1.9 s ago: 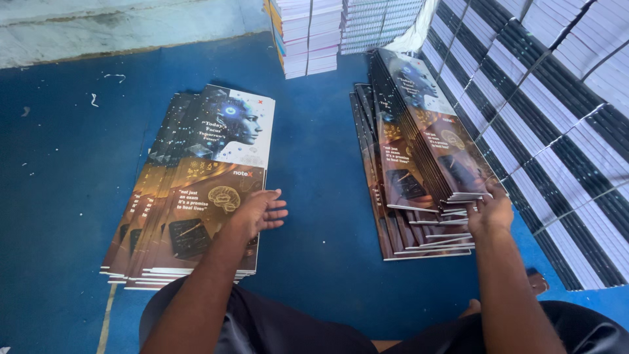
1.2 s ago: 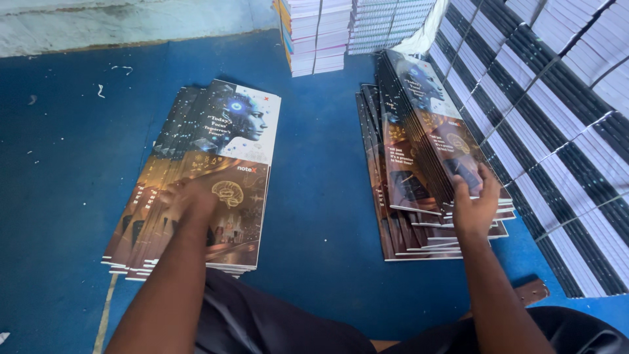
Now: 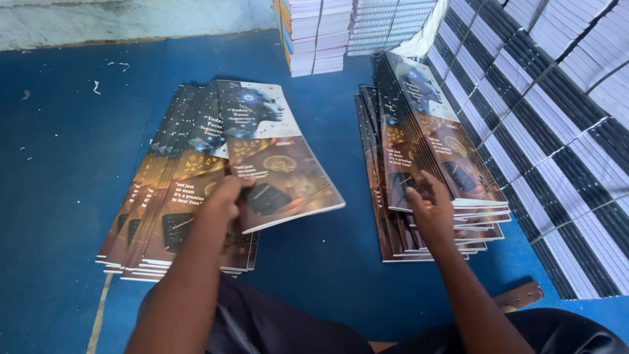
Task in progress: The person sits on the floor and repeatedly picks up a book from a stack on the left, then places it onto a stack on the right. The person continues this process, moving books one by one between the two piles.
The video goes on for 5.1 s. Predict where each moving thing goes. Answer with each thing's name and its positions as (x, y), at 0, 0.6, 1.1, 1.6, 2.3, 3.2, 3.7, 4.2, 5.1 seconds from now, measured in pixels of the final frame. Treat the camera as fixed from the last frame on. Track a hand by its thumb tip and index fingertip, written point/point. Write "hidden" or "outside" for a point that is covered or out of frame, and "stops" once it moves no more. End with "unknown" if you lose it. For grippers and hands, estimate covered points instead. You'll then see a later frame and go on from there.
long notebook with blue and brown cover: (269, 149) (289, 152) (299, 156) (320, 146) (396, 112) (433, 120) (440, 125) (446, 124) (441, 122)
left hand: (254, 179)/(255, 178) (272, 178)/(282, 177) (285, 184)/(298, 186) (290, 186)/(291, 191) (287, 184)/(285, 188) (287, 186)/(284, 190) (285, 186)/(284, 191) (286, 186)/(284, 190) (248, 185)/(242, 186)
right hand: (410, 193)/(422, 175) (374, 193)/(360, 199) (366, 208)/(366, 210) (388, 203)/(386, 196) (445, 183)/(445, 182) (481, 185)/(476, 182) (492, 191)/(489, 194) (495, 194)/(492, 193) (493, 174)/(510, 169)

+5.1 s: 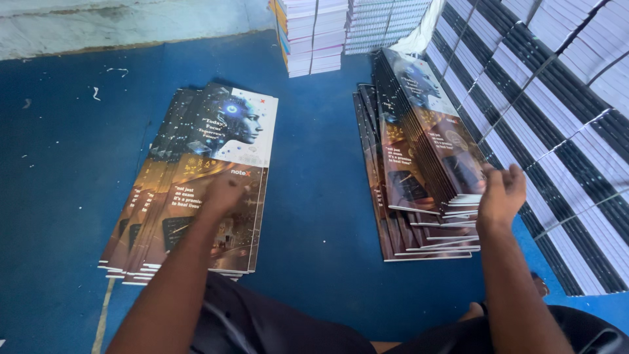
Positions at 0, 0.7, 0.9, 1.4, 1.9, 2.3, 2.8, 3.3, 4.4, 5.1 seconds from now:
long notebook with blue and brown cover: (216, 170) (224, 175) (232, 172) (267, 157) (283, 155) (291, 158) (300, 160) (319, 150) (416, 103) (434, 122)
left hand: (248, 188)/(242, 189) (200, 210)/(166, 196) (206, 196)/(184, 189) (252, 190)/(252, 185) (278, 188)/(277, 180) (291, 191)/(289, 181) (296, 195)/(299, 192) (292, 191)/(286, 188) (284, 185)/(270, 183) (284, 185)/(272, 185)
right hand: (492, 172)/(509, 166) (402, 190)/(408, 169) (400, 195)/(406, 174) (393, 201)/(394, 187) (375, 198)/(372, 195) (373, 193)/(363, 200) (374, 212)/(374, 199) (393, 202)/(395, 186) (473, 179)/(469, 172) (489, 186)/(485, 186)

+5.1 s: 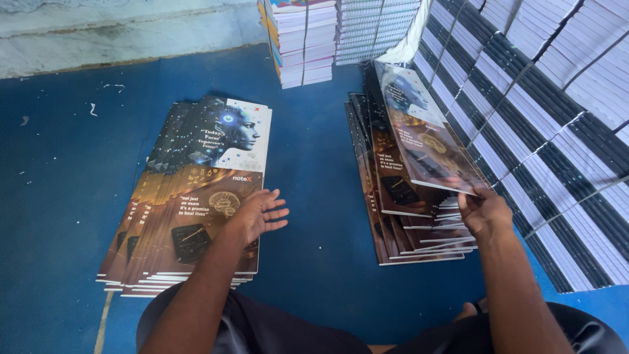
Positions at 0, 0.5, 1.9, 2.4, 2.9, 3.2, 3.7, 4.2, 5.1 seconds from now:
long notebook with blue and brown cover: (219, 177) (219, 177) (228, 178) (252, 167) (269, 162) (278, 164) (286, 167) (292, 168) (338, 136)
left hand: (278, 191)/(267, 192) (279, 191)/(269, 193) (209, 203)/(171, 203) (233, 197)/(232, 194) (259, 193)/(260, 190) (269, 193)/(270, 190) (278, 196)/(280, 189) (285, 197)/(290, 190) (285, 194)/(286, 197)
right hand: (480, 187)/(476, 187) (488, 189)/(486, 191) (447, 178)/(467, 167) (430, 182)/(443, 168) (411, 183)/(424, 167) (388, 191)/(395, 179) (367, 201)/(361, 198) (365, 206)/(360, 204) (407, 192)/(401, 190)

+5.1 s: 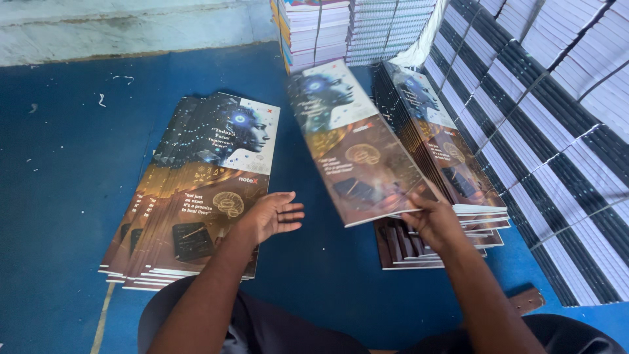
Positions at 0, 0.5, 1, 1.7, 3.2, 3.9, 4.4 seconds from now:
long notebook with blue and brown cover: (350, 138) (405, 122) (432, 131) (439, 136) (435, 130) stops
long notebook with blue and brown cover: (224, 177) (224, 177) (224, 177) (224, 177) (223, 177) (234, 177) (250, 165)
left hand: (294, 193)/(294, 196) (294, 195)/(294, 197) (294, 195)/(293, 197) (293, 196)/(291, 199) (211, 216)/(176, 194) (211, 192)/(199, 196) (229, 192)/(227, 190)
right hand: (416, 196)/(410, 194) (460, 188)/(458, 185) (476, 193)/(471, 191) (496, 204)/(494, 204) (477, 178)/(503, 169) (413, 188)/(425, 166) (405, 193)/(414, 171)

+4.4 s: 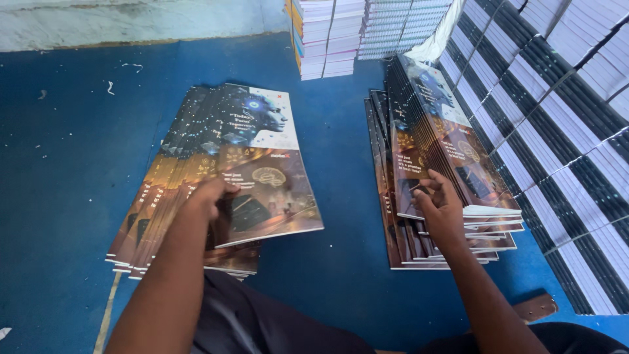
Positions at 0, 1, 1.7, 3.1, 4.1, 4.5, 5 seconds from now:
long notebook with blue and brown cover: (260, 159) (296, 163) (303, 164) (386, 122) (446, 129) (446, 131) (452, 125)
left hand: (238, 186)/(235, 184) (286, 187)/(285, 184) (293, 190)/(294, 188) (289, 181)/(292, 193) stops
right hand: (418, 192)/(428, 170) (387, 199)/(390, 188) (372, 213)/(370, 202) (447, 192)/(448, 178) (489, 190)/(491, 191) (498, 194)/(495, 191) (508, 200)/(503, 200)

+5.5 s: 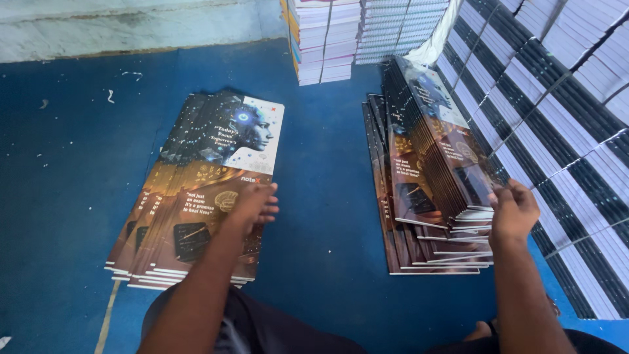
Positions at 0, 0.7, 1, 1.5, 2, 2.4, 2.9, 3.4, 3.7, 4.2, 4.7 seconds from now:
long notebook with blue and brown cover: (227, 177) (227, 177) (226, 177) (235, 177) (253, 167) (276, 163) (290, 168) (295, 166) (299, 166) (309, 162) (352, 138)
left hand: (274, 187)/(269, 192) (211, 197)/(190, 185) (206, 212)/(178, 197) (211, 217)/(172, 198) (230, 196)/(229, 192) (264, 189)/(266, 184) (284, 197)/(284, 193) (291, 196)/(289, 192) (296, 194)/(299, 191) (298, 199)/(300, 201) (293, 195)/(292, 199)
right hand: (502, 188)/(507, 181) (436, 194)/(436, 180) (434, 196)/(436, 181) (431, 199)/(432, 184) (426, 198)/(427, 184) (421, 194)/(419, 185) (393, 202)/(387, 202) (379, 212)/(379, 203) (383, 206)/(376, 212) (376, 217)/(374, 214) (414, 199)/(411, 195)

